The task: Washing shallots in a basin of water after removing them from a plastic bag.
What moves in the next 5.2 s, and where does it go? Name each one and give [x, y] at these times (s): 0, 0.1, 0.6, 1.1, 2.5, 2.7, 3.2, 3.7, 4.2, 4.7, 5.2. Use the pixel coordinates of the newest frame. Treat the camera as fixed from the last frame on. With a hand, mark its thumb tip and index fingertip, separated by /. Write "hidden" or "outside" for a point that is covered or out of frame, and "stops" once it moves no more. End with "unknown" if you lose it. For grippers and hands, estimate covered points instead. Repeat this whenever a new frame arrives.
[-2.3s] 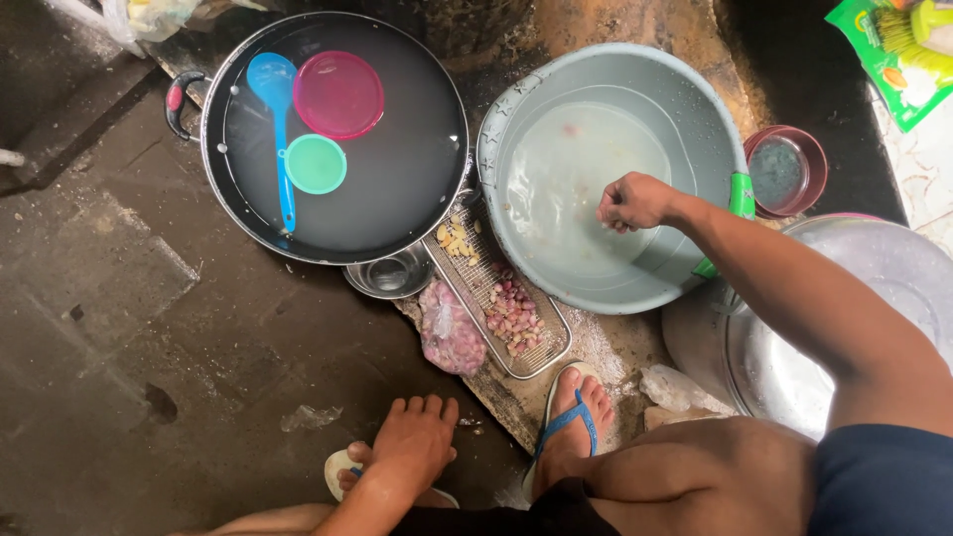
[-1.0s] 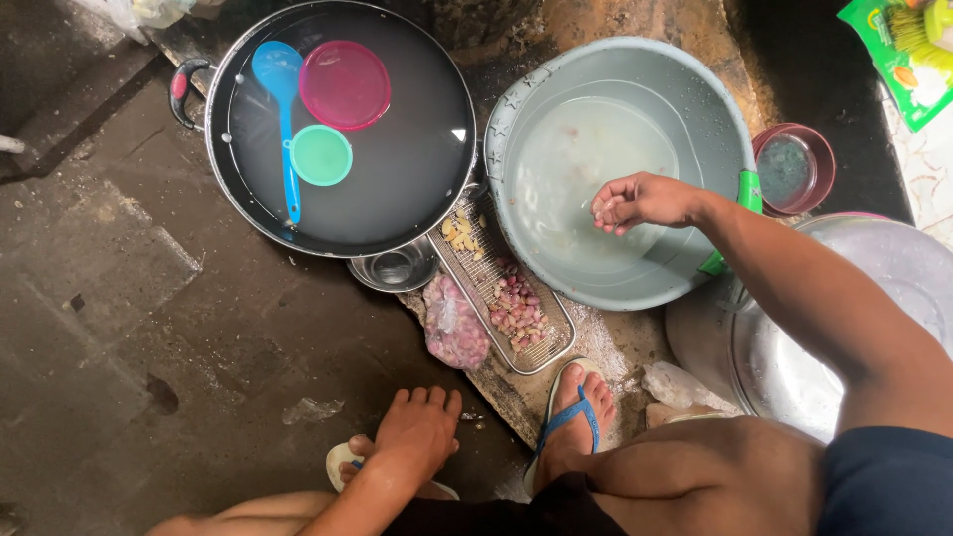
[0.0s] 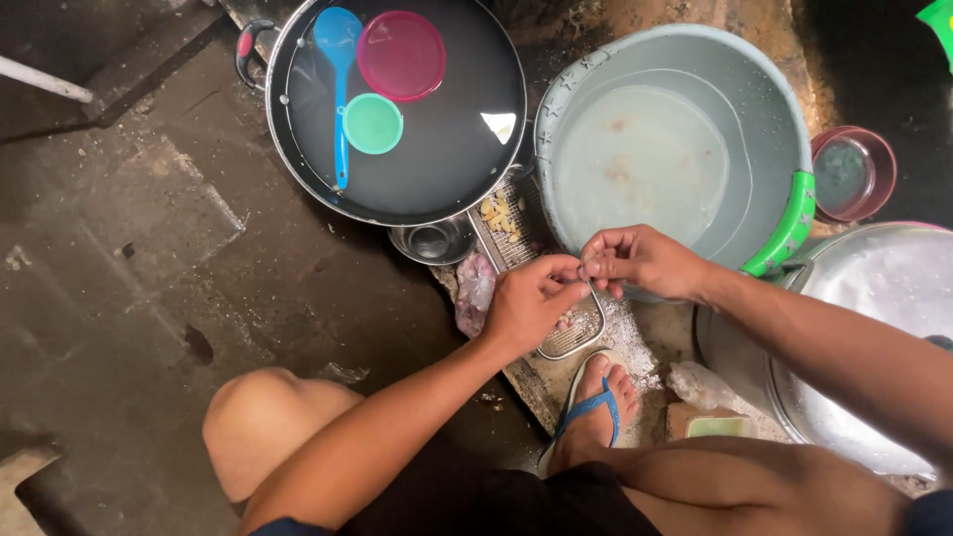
left hand: [582, 289]/[576, 267] [582, 282]/[577, 267] [574, 302]/[585, 294] [598, 275]/[596, 262] [607, 275]/[603, 267] [609, 281]/[610, 276] [606, 313]/[585, 312] [583, 299]/[563, 302] [511, 331]/[503, 331] [462, 393]/[453, 355] [456, 402]/[452, 358]
right hand: [586, 268]/[582, 268] [585, 273]/[581, 269] [631, 246]/[589, 235] [620, 269]/[580, 245] [634, 281]/[574, 230] [635, 284]/[576, 231] [630, 269]/[585, 243] [591, 314]/[595, 301] [652, 191]/[645, 211] [666, 202]/[653, 204] [663, 195]/[671, 195]

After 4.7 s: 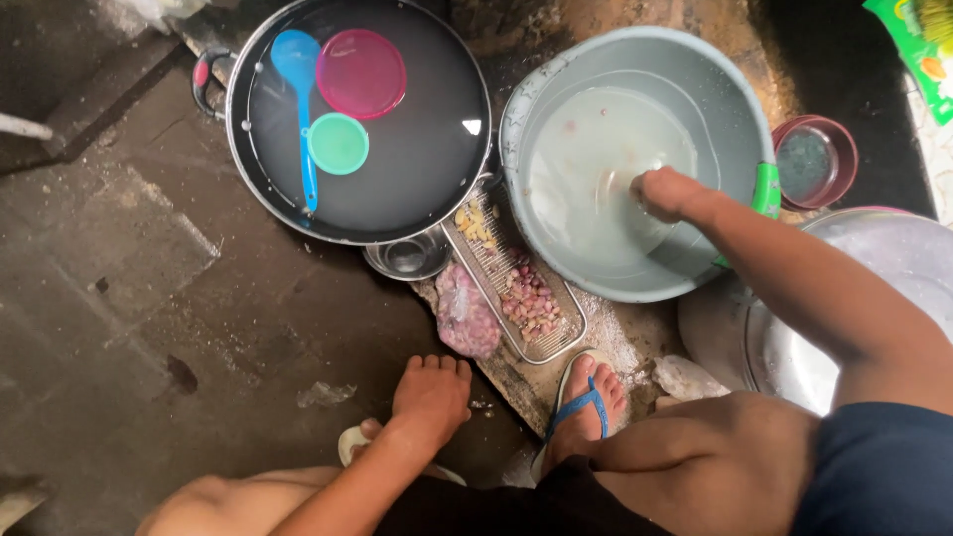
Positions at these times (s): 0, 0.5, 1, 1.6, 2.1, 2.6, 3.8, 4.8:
left hand: [463, 408]/[451, 370] [457, 417]/[451, 372] [447, 414]/[445, 370] [476, 431]/[475, 363] [507, 446]/[501, 400] [497, 418]/[491, 371] [500, 412]/[493, 366] [503, 413]/[494, 367]
right hand: [654, 203]/[642, 205] [651, 196]/[659, 196] [662, 203]/[660, 195] [644, 179]/[647, 159] [621, 187]/[616, 180] [618, 172]/[615, 165] [608, 185]/[602, 186] [609, 204]/[604, 198]

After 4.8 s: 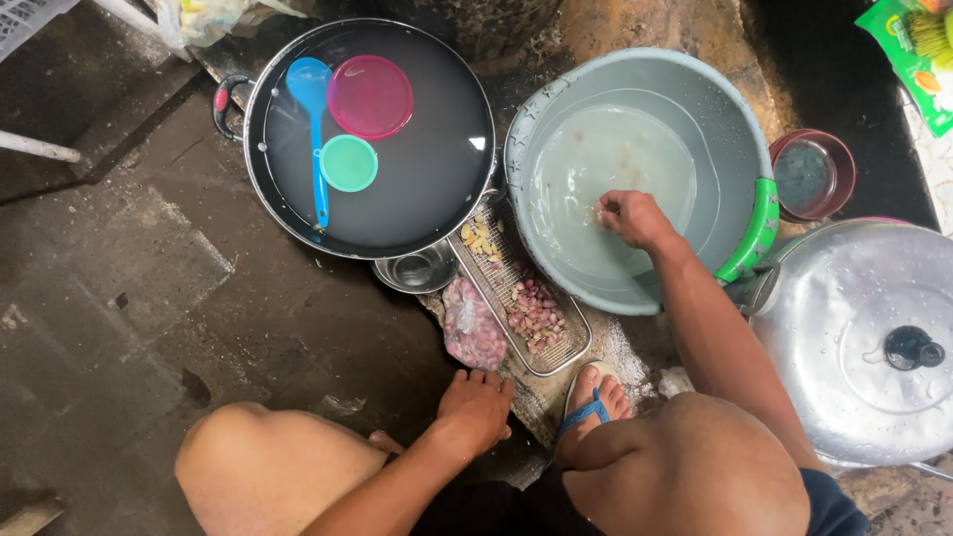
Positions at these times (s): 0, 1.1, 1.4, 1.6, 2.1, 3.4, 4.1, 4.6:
right hand: [608, 222]/[602, 216] [637, 234]/[622, 201] [630, 231]/[626, 219] [622, 228]/[622, 232] [625, 205]/[612, 192] [601, 216]/[596, 183] [586, 257]/[579, 260] [604, 236]/[599, 235]

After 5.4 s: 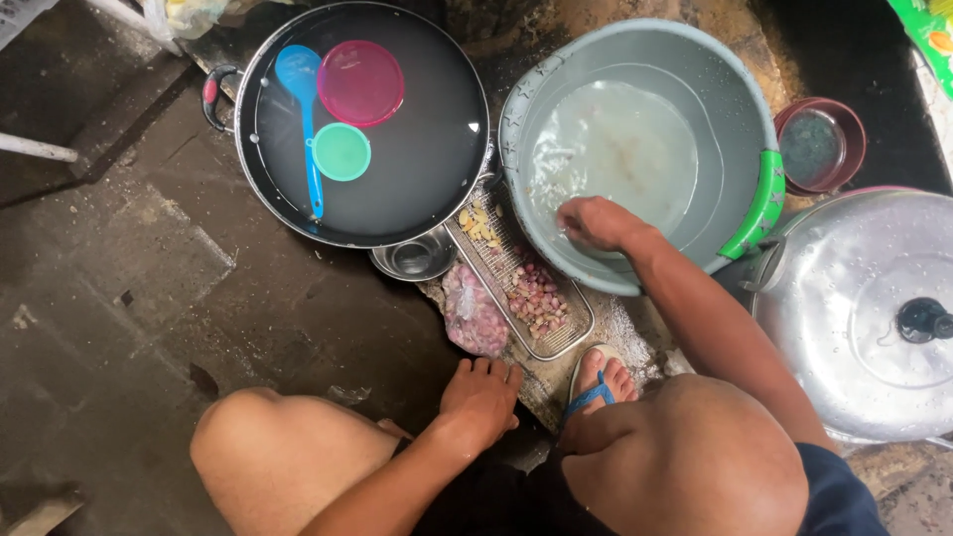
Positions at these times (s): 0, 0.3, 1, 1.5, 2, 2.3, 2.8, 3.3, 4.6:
right hand: [575, 229]/[568, 228] [567, 223]/[541, 204] [559, 228]/[543, 216] [571, 200]/[565, 202] [580, 217]/[581, 224] [583, 202]/[586, 215] [589, 190]/[578, 187] [591, 252]/[581, 247] [556, 163]/[547, 151]

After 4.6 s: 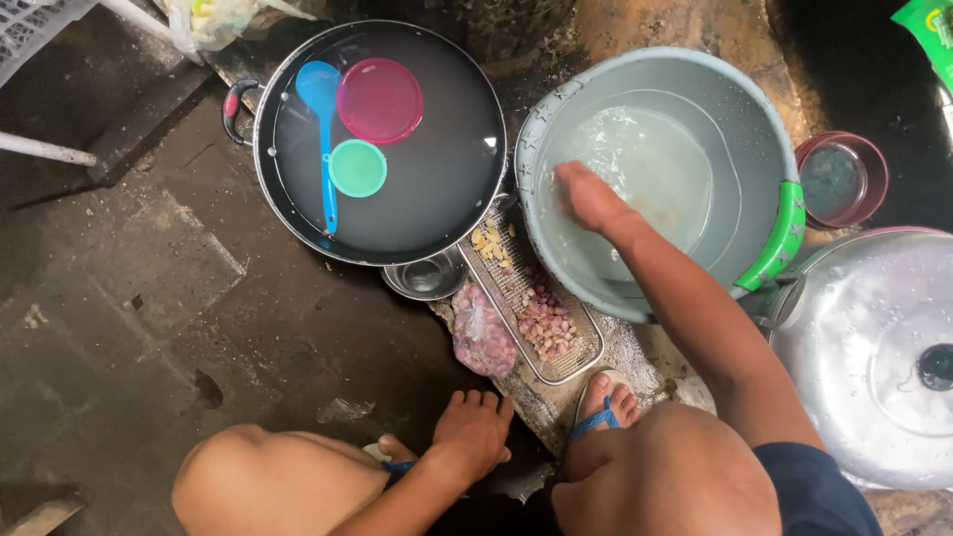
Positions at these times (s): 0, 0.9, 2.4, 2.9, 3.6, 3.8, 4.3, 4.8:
small peeled shallot: hidden hidden hidden hidden [600, 253] [594, 269] [557, 343] hidden
right hand: [568, 195]/[560, 182] [562, 265]/[557, 258] [588, 249]/[585, 248] [602, 237]/[600, 240] [603, 243]/[595, 246] [628, 268]/[593, 255] [572, 344]/[560, 329] [650, 250]/[651, 241]

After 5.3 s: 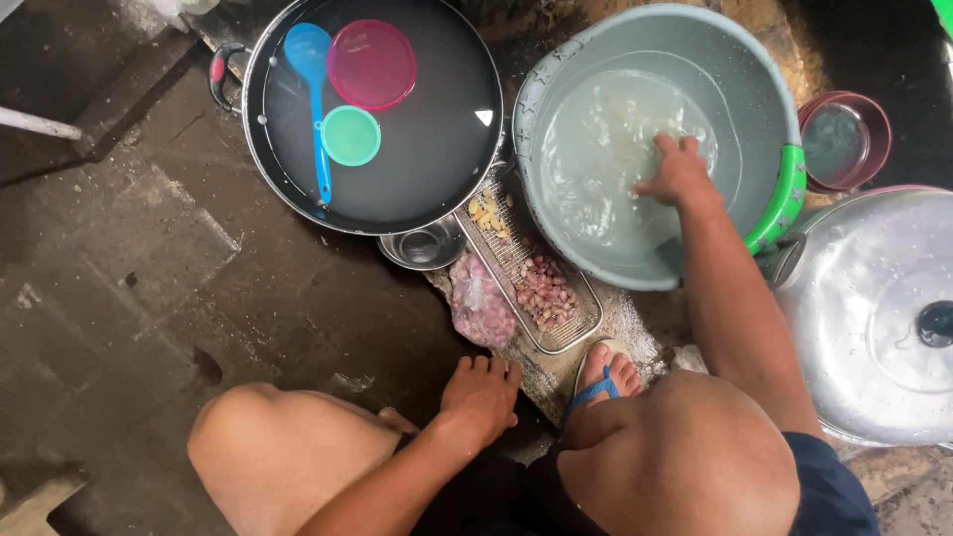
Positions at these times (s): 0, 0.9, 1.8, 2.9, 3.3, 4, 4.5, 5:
small peeled shallot: hidden hidden hidden [603, 193] [608, 228] [566, 298] hidden hidden
right hand: [638, 195]/[656, 140] [614, 142]/[629, 104] [613, 183]/[597, 164] [607, 187]/[602, 181] [607, 226]/[607, 217] [580, 301]/[571, 291] [651, 160]/[660, 126] [607, 231]/[613, 215]

